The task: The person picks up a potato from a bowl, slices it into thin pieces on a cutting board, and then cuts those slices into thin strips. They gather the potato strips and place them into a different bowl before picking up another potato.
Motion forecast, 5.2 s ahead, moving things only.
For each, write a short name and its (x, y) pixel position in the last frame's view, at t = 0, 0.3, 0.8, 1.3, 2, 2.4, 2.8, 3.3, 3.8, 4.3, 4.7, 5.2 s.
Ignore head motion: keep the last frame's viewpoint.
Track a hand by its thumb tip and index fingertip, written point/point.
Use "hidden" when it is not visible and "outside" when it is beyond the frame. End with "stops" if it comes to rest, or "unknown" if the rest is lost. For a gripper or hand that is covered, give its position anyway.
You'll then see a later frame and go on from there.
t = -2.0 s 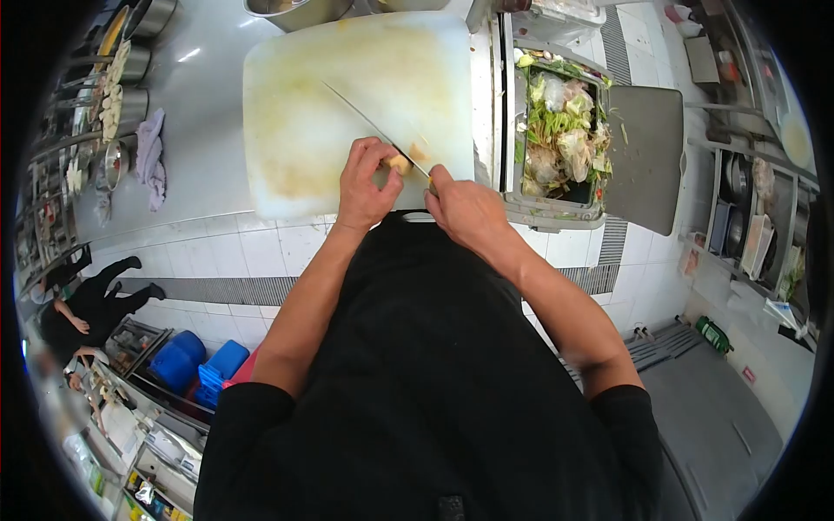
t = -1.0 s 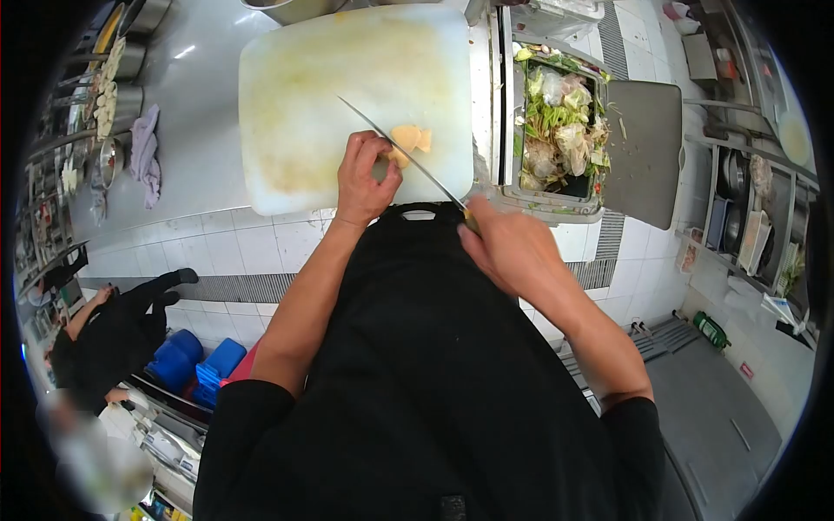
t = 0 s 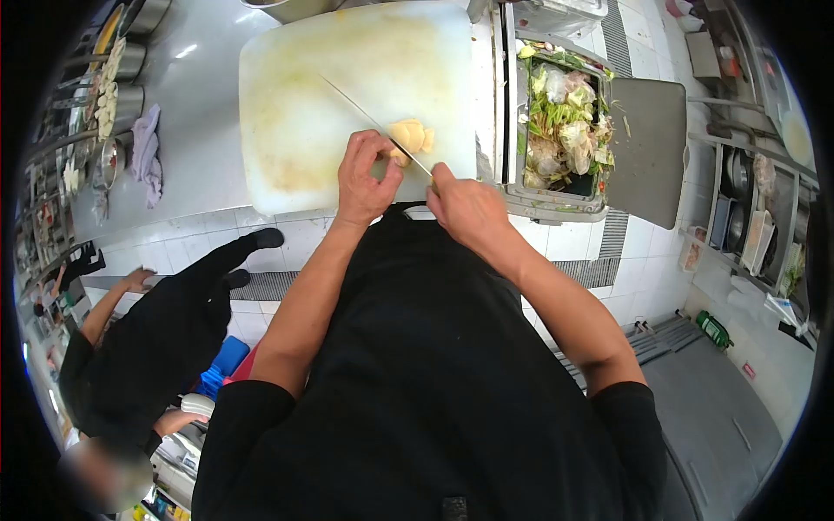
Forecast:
long knife with yellow handle: (397, 145) (421, 170) (397, 146) (391, 140) (395, 145) (394, 147) (399, 151) (402, 155) (411, 166) (406, 163) (400, 153) (468, 110)
right hand: (428, 188)/(443, 180) (468, 232)/(484, 221) (431, 192)/(446, 180) (422, 177)/(436, 168) (429, 191)/(443, 180) (428, 192)/(439, 185) (433, 201)/(450, 189) (433, 205)/(449, 197) (454, 224)/(468, 212) (443, 215)/(460, 208) (440, 200)/(454, 190) (495, 174)/(506, 169)

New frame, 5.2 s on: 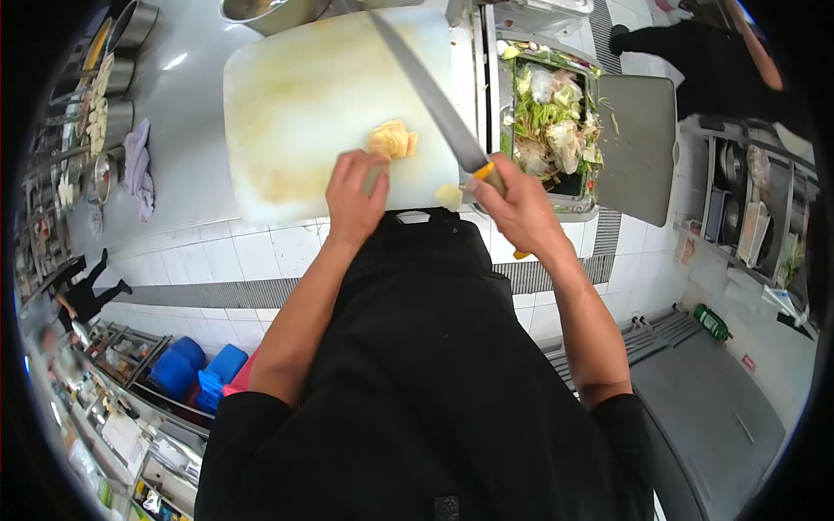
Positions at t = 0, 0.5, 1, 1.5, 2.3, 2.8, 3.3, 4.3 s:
long knife with yellow handle: (446, 117) (536, 127) (450, 148) (431, 158) (389, 144) (387, 148) (406, 163) (385, 148)
peeled potato: (391, 141) (392, 142) (399, 148) (391, 160) (389, 162) (391, 156) stops
left hand: (382, 168)/(379, 156) (498, 186)/(509, 154) (416, 156)/(395, 122) (408, 169)/(390, 134) (381, 164)/(387, 147) (381, 164)/(386, 148) (377, 166)/(381, 150) (377, 167)/(378, 152)
right hand: (474, 181)/(486, 175) (535, 195)/(537, 191) (475, 203)/(486, 190) (460, 213)/(471, 199) (424, 177)/(440, 165) (429, 185)/(445, 173) (444, 206)/(457, 192) (428, 186)/(443, 175)

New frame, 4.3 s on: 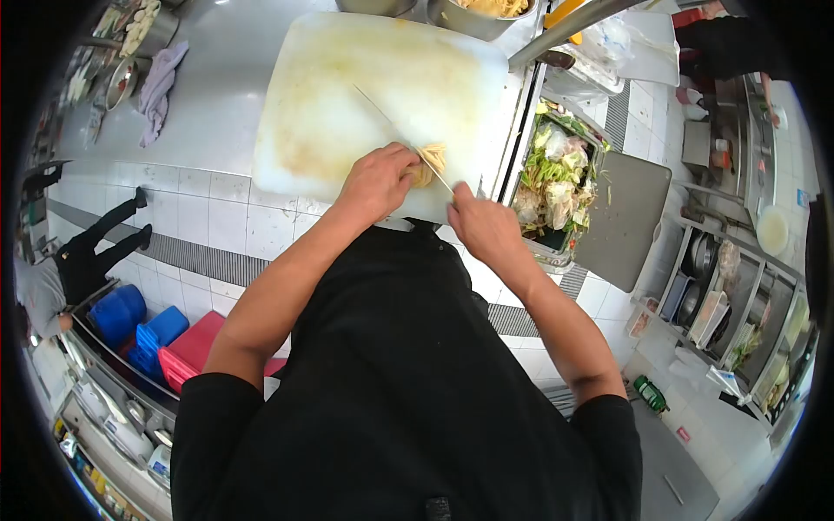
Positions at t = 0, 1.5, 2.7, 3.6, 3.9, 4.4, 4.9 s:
long knife with yellow handle: (422, 158) (416, 141) (432, 179) (424, 170) (424, 174) (404, 144) (414, 165)
right hand: (450, 205)/(466, 198) (436, 193)/(455, 172) (461, 225)/(477, 215) (449, 217)/(464, 204) (448, 222)/(464, 212) (430, 191)/(447, 181) (445, 218)/(460, 212)

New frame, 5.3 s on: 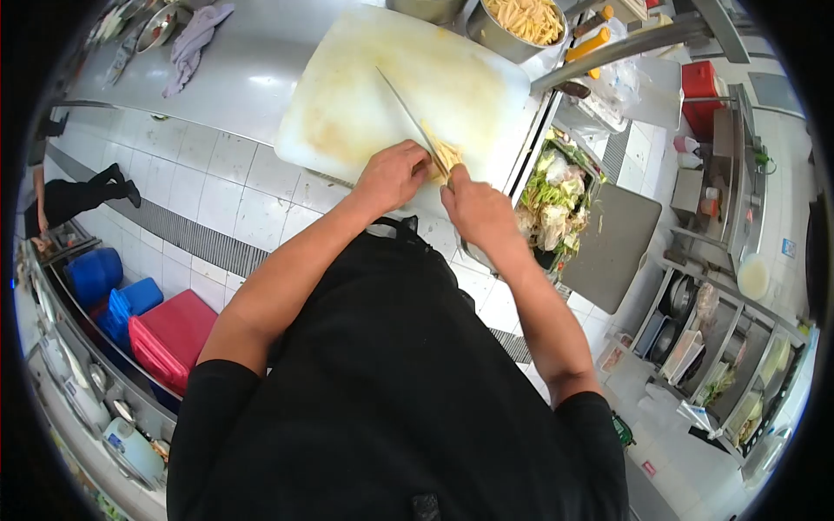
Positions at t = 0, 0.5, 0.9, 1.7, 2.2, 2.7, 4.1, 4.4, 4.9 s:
long knife with yellow handle: (425, 141) (434, 162) (423, 140) (422, 149) (433, 170) (424, 150) (406, 130) (405, 127) (405, 134)
left hand: (425, 168)/(425, 159) (422, 168)/(425, 161) (422, 167)/(423, 161) (420, 168)/(419, 162) (418, 169)/(419, 162) (417, 168)/(417, 163) (412, 168)/(415, 165) stops
right hand: (448, 195)/(464, 190) (450, 213)/(464, 206) (441, 189)/(456, 181) (441, 198)/(455, 193) (452, 224)/(467, 221) (445, 200)/(461, 195) (428, 188)/(443, 181) (425, 181)/(442, 173) (417, 183)/(434, 173)

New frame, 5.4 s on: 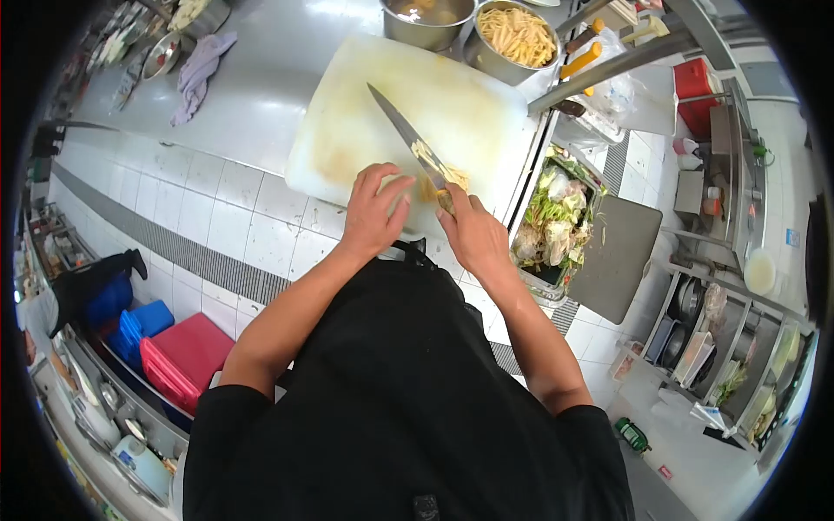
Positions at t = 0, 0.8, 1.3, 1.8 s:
long knife with yellow handle: (418, 147) (487, 207) (467, 223) (479, 146)
peeled potato: (443, 177) (449, 189) (446, 187) (484, 103)
left hand: (409, 194)/(411, 178) (444, 193)/(440, 162) (463, 197)/(449, 148) (499, 102)/(496, 86)
right hand: (442, 209)/(457, 192) (490, 269)/(502, 248) (470, 271)/(463, 264) (471, 193)/(469, 183)

